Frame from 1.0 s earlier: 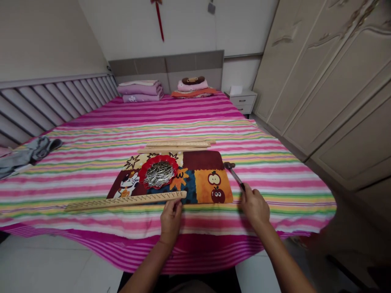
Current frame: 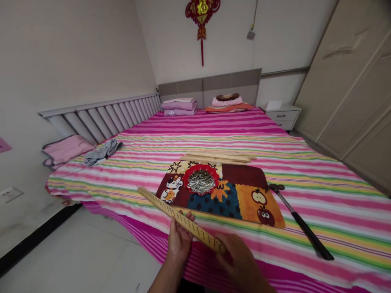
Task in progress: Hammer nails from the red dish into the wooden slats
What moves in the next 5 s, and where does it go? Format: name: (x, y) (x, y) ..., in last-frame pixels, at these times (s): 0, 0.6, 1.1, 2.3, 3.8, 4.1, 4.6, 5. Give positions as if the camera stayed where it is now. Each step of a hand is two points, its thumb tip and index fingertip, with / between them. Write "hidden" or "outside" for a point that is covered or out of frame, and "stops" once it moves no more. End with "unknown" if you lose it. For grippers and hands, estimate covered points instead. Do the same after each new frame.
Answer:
claw hammer with black handle: (294, 214) (294, 214) (294, 214) (294, 214) (294, 207) (294, 209) (324, 229) (274, 227)
perforated wooden slat with nails: (178, 217) (154, 208) (204, 246) (215, 206) (221, 208) stops
small steel nail: hidden hidden hidden hidden hidden hidden (171, 191) (159, 200)
left hand: (176, 216)/(182, 212) (146, 227)/(160, 225) (185, 252)/(188, 273) (169, 199)/(167, 200) (187, 184)/(186, 186) (186, 183)/(186, 185) (168, 190)/(171, 187) (157, 201)/(156, 197)
right hand: (221, 250)/(213, 235) (204, 240)/(202, 234) (232, 218)/(227, 218) (248, 211)/(252, 220) (302, 222)/(298, 216) (301, 222)/(297, 216) (312, 234)/(314, 239) (263, 234)/(265, 237)

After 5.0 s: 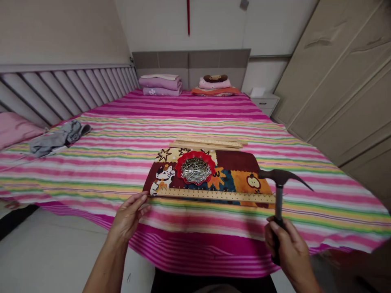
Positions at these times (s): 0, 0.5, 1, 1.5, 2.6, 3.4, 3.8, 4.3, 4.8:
claw hammer with black handle: (279, 212) (241, 222) (225, 217) (217, 217) (187, 206) (202, 198) (244, 205) (242, 206) (237, 209)
small steel nail: (148, 195) (147, 193) (155, 192) (159, 190) (160, 193) hidden hidden hidden hidden
left hand: (147, 197)/(145, 193) (148, 194)/(146, 190) (155, 191)/(152, 190) (159, 190)/(158, 190) (160, 193)/(161, 192) (160, 193)/(159, 189) (179, 174)/(180, 175) (186, 170)/(186, 173) (159, 173)/(156, 172)
right hand: (269, 220)/(268, 222) (239, 236)/(239, 238) (227, 232)/(224, 232) (220, 231)/(217, 231) (197, 221)/(190, 207) (210, 213)/(205, 197) (247, 218)/(246, 205) (246, 221)/(243, 208) (241, 223)/(238, 210)

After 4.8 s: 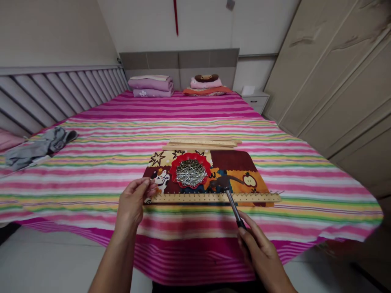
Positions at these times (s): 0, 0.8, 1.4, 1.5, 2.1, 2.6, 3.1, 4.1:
claw hammer with black handle: (235, 212) (230, 215) (225, 217) (222, 216) (181, 211) (175, 207) (232, 195) (237, 209)
small steel nail: (149, 181) (154, 198) (157, 197) (157, 197) (158, 200) (158, 200) hidden hidden
left hand: (152, 180)/(149, 179) (155, 199)/(153, 199) (156, 199)/(155, 198) (156, 199)/(156, 198) (159, 201)/(160, 201) (159, 201)/(160, 201) (159, 196)/(159, 193) (169, 173)/(167, 172)
right hand: (240, 227)/(237, 213) (235, 230)/(232, 216) (231, 235)/(226, 217) (230, 237)/(225, 217) (195, 228)/(185, 211) (189, 223)/(178, 206) (237, 212)/(234, 197) (244, 227)/(239, 211)

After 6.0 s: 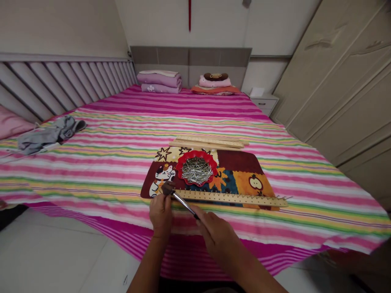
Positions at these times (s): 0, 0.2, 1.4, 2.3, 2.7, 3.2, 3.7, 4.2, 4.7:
claw hammer with black handle: (186, 206) (187, 202) (246, 211) (236, 214) (234, 215) (219, 213) (190, 206) (212, 200) (260, 207)
left hand: (167, 196)/(169, 196) (168, 195)/(169, 195) (185, 167)/(185, 170) (167, 192)/(164, 192) (171, 193)/(169, 193) (173, 193)/(172, 192) (172, 196)/(173, 196) (173, 195)/(173, 194) (186, 171)/(184, 173)
right hand: (200, 221)/(190, 204) (200, 220)/(190, 202) (255, 230)/(248, 212) (246, 234)/(239, 215) (244, 235)/(238, 216) (231, 234)/(223, 213) (203, 221)/(194, 204) (225, 219)/(216, 201) (266, 221)/(260, 211)

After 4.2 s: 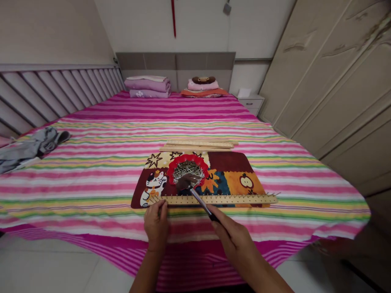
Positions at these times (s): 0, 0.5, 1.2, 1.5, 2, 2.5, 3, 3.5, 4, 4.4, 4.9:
claw hammer with black handle: (203, 204) (251, 206) (246, 209) (241, 211) (240, 213) (226, 216) (187, 215) (200, 207) (250, 209) (245, 210) (240, 213)
small steel nail: hidden hidden (174, 178) (165, 199) (167, 199) (169, 198) (167, 202) hidden hidden hidden hidden
left hand: (165, 203)/(165, 202) (177, 177)/(176, 179) (175, 177)/(172, 177) (164, 197)/(160, 196) (168, 200)/(166, 200) (170, 200)/(169, 200) (169, 203)/(171, 205) (170, 202)/(170, 202) (179, 179)/(180, 180) (179, 177)/(180, 179) (181, 174)/(177, 171)
right hand: (216, 223)/(207, 205) (256, 220)/(252, 210) (252, 224)/(246, 212) (247, 226)/(243, 212) (245, 228)/(242, 215) (236, 236)/(228, 217) (203, 232)/(191, 214) (215, 229)/(205, 208) (258, 225)/(251, 209) (254, 228)/(247, 212) (250, 231)/(242, 214)

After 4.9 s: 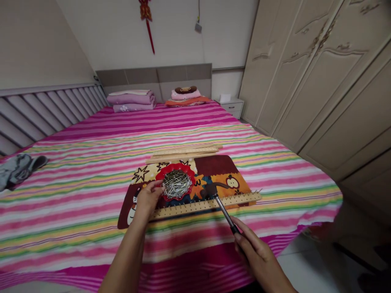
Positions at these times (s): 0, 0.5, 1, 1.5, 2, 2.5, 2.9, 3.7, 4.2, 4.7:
claw hammer with black handle: (227, 216) (226, 217) (222, 220) (222, 221) (221, 222) (218, 225) (192, 224) (220, 211) (231, 214) (228, 215)
small steel nail: (162, 186) (161, 190) (157, 211) (156, 218) (160, 215) (163, 213) (165, 213) hidden hidden hidden
left hand: (166, 186)/(163, 183) (162, 191)/(160, 188) (157, 212)/(152, 208) (157, 221)/(153, 220) (161, 215)/(159, 216) (163, 215)/(162, 215) (164, 215)/(165, 214) (161, 215)/(162, 211) (170, 191)/(171, 193) (167, 185)/(167, 186)
right hand: (236, 233)/(230, 217) (234, 233)/(228, 217) (230, 234)/(225, 220) (230, 236)/(225, 222) (229, 238)/(223, 221) (226, 241)/(219, 224) (205, 241)/(193, 222) (228, 228)/(222, 211) (238, 229)/(234, 214) (236, 231)/(231, 215)

